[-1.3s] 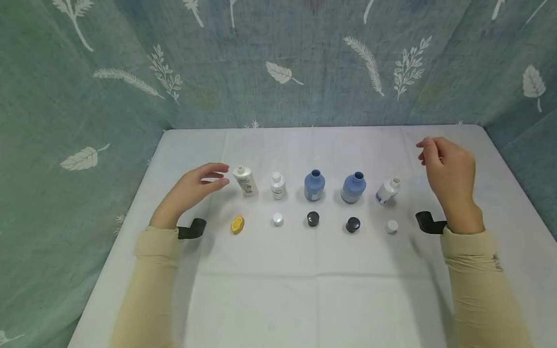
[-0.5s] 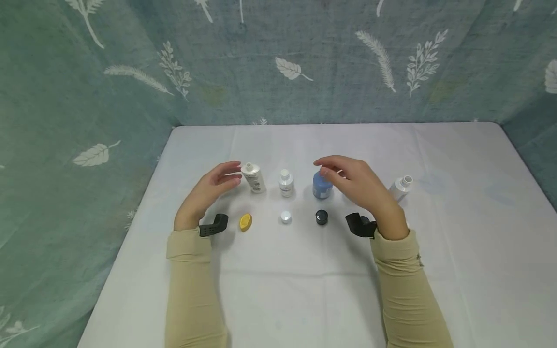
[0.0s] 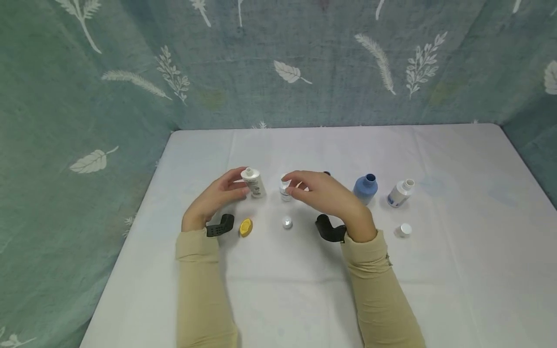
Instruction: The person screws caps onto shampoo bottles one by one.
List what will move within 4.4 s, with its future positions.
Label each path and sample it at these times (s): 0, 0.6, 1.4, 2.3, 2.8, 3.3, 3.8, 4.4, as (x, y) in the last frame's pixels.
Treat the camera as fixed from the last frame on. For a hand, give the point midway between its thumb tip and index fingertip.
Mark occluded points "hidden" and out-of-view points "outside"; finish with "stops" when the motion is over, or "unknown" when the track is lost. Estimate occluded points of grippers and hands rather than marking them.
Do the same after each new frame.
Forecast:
yellow oval cap: (245, 227) (245, 227) (243, 232) (246, 218) (253, 200) (250, 175) (253, 165) (246, 168)
right hand: (273, 187) (239, 213) (232, 232) (238, 219) (241, 201) (240, 177) (243, 165) (238, 169)

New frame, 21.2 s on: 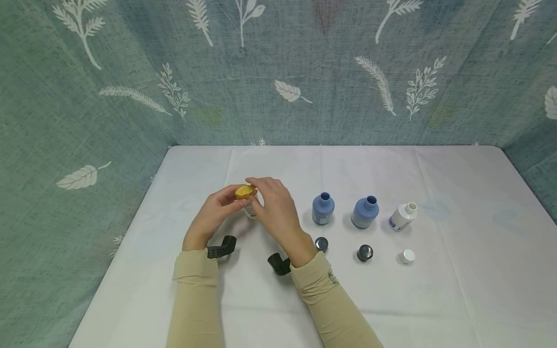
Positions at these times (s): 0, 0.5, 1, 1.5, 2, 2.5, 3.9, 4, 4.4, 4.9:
left hand: (239, 195) (237, 195) (237, 196) (230, 186) (224, 170) (262, 173) (278, 192) (278, 193) (280, 197) (283, 199)
right hand: (239, 188) (240, 189) (240, 189) (244, 182) (265, 164) (290, 174) (269, 241) (269, 244) (269, 249) (272, 242)

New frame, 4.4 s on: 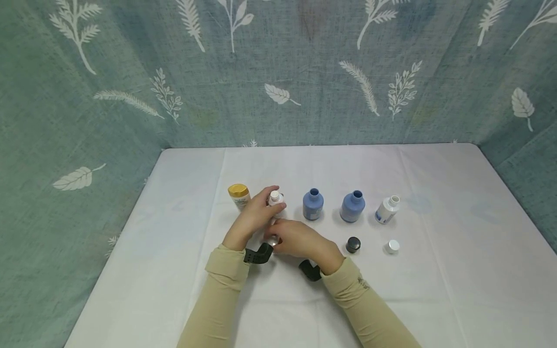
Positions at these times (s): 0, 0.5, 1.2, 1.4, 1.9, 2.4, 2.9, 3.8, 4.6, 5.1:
small white round cap: (275, 239) (278, 235) (283, 214) (284, 207) (284, 183) (283, 182) (283, 180) (275, 188) stops
right hand: (262, 244) (264, 238) (272, 216) (270, 205) (273, 181) (270, 180) (270, 180) (263, 188) stops

